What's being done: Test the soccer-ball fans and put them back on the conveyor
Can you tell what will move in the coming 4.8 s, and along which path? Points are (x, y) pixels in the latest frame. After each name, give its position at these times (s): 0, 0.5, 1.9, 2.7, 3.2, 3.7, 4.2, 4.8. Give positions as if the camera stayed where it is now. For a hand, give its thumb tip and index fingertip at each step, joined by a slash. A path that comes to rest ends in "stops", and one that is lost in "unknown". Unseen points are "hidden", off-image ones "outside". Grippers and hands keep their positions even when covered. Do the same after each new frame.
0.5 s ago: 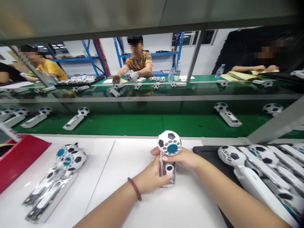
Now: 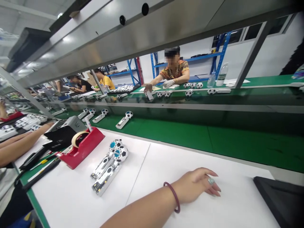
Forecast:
soccer-ball handheld fan: (247, 158) (283, 131) (245, 129) stops
soccer-ball handheld fan: (124, 120) (124, 120) (124, 120) (166, 121) (226, 161) (229, 173) (225, 175) (221, 176)
left hand: (214, 180)/(217, 178) (207, 169)/(213, 176) (182, 152)/(189, 154) (161, 127)/(162, 130) (214, 185)/(204, 168) (220, 188)/(212, 174) (220, 188)/(215, 175) (219, 188)/(216, 174)

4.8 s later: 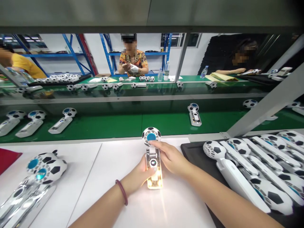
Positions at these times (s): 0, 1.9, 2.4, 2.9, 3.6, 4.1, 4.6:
soccer-ball handheld fan: (153, 158) (157, 167) (172, 138) (186, 110) (164, 114) stops
soccer-ball handheld fan: (63, 120) (63, 120) (63, 120) (63, 120) (63, 120) (98, 117) hidden
left hand: (157, 166)/(158, 155) (165, 187)/(163, 160) (157, 170)/(158, 163) (156, 162)/(157, 160) (135, 143)/(136, 136) (103, 123)/(95, 123) unknown
right hand: (161, 152)/(147, 143) (153, 163)/(145, 160) unknown

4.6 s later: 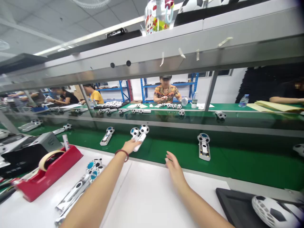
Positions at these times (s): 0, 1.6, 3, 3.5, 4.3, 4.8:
soccer-ball handheld fan: hidden (196, 168) (184, 162) stops
right hand: (166, 158)/(165, 152) (201, 165)/(192, 161) (185, 171)/(186, 159) (185, 172)/(186, 158) (188, 169)/(188, 160) (190, 167)/(189, 159)

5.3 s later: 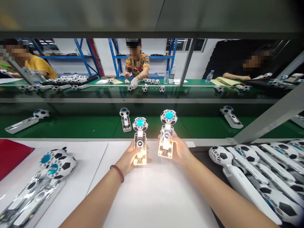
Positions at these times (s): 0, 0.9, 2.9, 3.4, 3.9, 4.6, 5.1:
soccer-ball handheld fan: (167, 134) (167, 134) (175, 138) (166, 151) (167, 165) (192, 184) (192, 184)
soccer-ball handheld fan: (140, 141) (141, 141) hidden (146, 168) stops
soccer-ball handheld fan: (125, 120) (125, 120) (156, 116) (140, 113) (151, 151) (168, 165) (174, 171)
left hand: (144, 147)/(144, 143) (144, 149)/(143, 142) (164, 115)/(161, 116) (146, 117)/(142, 112) (158, 160)/(146, 139) (174, 174)/(158, 145) (180, 182)/(165, 149)
right hand: (168, 137)/(166, 130) (167, 136)/(166, 131) (171, 125)/(167, 128) (157, 139)/(156, 138) (157, 151)/(159, 142) (173, 147)/(163, 136) (176, 153)/(163, 139)

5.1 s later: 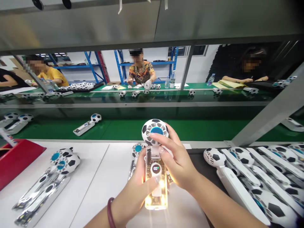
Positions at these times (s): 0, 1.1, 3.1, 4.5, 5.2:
soccer-ball handheld fan: (156, 165) (159, 169) (225, 111) (199, 118) (199, 118)
soccer-ball handheld fan: (88, 125) (88, 125) (117, 125) (159, 138) (162, 140)
left hand: (162, 174)/(155, 148) (165, 186)/(158, 151) (117, 126)/(115, 126) (168, 151)/(165, 131) (170, 153)/(166, 132)
right hand: (162, 151)/(149, 138) (156, 147)/(158, 126) (198, 108)/(193, 109) (171, 128)/(157, 111) (173, 130)/(156, 111)

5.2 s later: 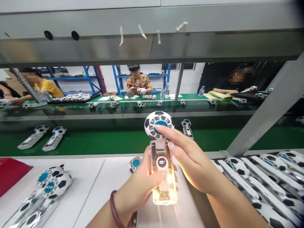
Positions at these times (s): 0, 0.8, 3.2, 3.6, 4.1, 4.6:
soccer-ball handheld fan: (161, 158) (161, 156) (161, 131) (161, 131) (161, 131) hidden
soccer-ball handheld fan: (55, 138) (55, 138) (55, 138) (87, 138) (101, 124) (157, 123)
left hand: (170, 170)/(164, 146) (169, 177)/(163, 146) (110, 132)/(115, 126) (103, 147)/(99, 145) (100, 130)/(104, 125) (146, 154)/(156, 158)
right hand: (171, 145)/(154, 128) (162, 142)/(173, 113) unknown

